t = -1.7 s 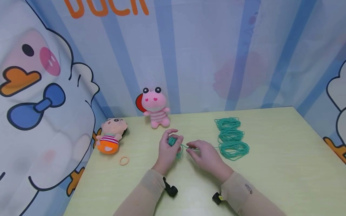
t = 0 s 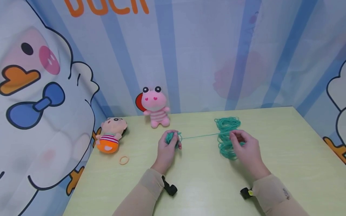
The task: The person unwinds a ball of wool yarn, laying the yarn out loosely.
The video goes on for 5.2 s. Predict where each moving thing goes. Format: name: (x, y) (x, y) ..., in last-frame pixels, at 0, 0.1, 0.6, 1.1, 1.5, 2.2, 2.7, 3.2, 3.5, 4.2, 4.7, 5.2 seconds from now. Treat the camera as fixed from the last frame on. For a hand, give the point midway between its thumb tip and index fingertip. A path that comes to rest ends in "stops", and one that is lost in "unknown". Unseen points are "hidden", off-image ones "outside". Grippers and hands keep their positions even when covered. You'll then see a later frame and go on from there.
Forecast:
right hand: (224, 133) (227, 133) (240, 138) (229, 134) (194, 138) (197, 137) (217, 133) (235, 133) (240, 137) (213, 136) (184, 140) (194, 138)

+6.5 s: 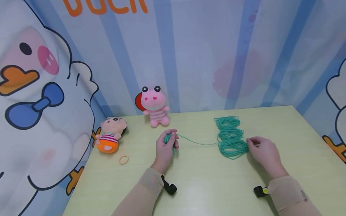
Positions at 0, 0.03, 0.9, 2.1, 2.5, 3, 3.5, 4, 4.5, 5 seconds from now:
green yarn ball: (169, 139) (169, 139) (171, 141) (172, 141) (171, 141) (170, 140) (169, 139) (172, 140) (175, 141) (175, 142)
left hand: (176, 130) (176, 130) (178, 132) (179, 132) (179, 131) (178, 130) (177, 131) (179, 132) (182, 134) (179, 132)
right hand: (241, 137) (241, 136) (185, 139) (184, 139) (194, 135) (225, 130) (239, 133) (231, 134) (187, 139) (199, 135)

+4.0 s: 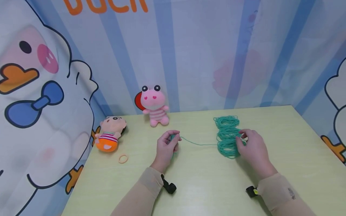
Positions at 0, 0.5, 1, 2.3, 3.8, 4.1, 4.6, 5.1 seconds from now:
green yarn ball: (172, 139) (174, 141) (175, 141) (179, 139) (181, 143) (180, 144) (184, 150) (186, 149)
left hand: (179, 132) (181, 133) (179, 131) (180, 132) (181, 134) (181, 134) (189, 140) (189, 144)
right hand: (231, 134) (187, 138) (199, 135) (239, 131) (187, 140) (190, 138) (203, 129) (226, 124)

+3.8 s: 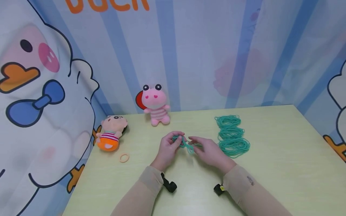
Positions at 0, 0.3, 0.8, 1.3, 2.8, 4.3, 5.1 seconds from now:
green yarn ball: (182, 142) (181, 144) (185, 149) (187, 149) (181, 146) (180, 138) (182, 139)
left hand: (182, 134) (182, 133) (190, 140) (190, 144) (182, 135) stops
right hand: (189, 139) (192, 137) (205, 128) (227, 124) (189, 137) (239, 132) (202, 135)

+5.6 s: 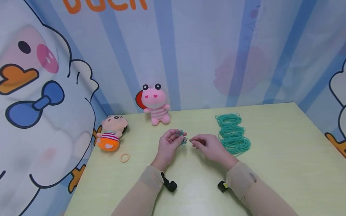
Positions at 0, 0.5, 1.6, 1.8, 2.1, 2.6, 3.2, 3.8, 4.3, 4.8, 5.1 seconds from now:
left hand: (181, 133) (182, 132) (180, 131) (180, 131) (181, 131) (179, 130) (175, 130) (177, 131) (180, 133) (181, 134) (182, 134)
right hand: (190, 139) (209, 130) (239, 135) (231, 132) (201, 136) (199, 138) (225, 131) (241, 134) (216, 129) (193, 137) (205, 129)

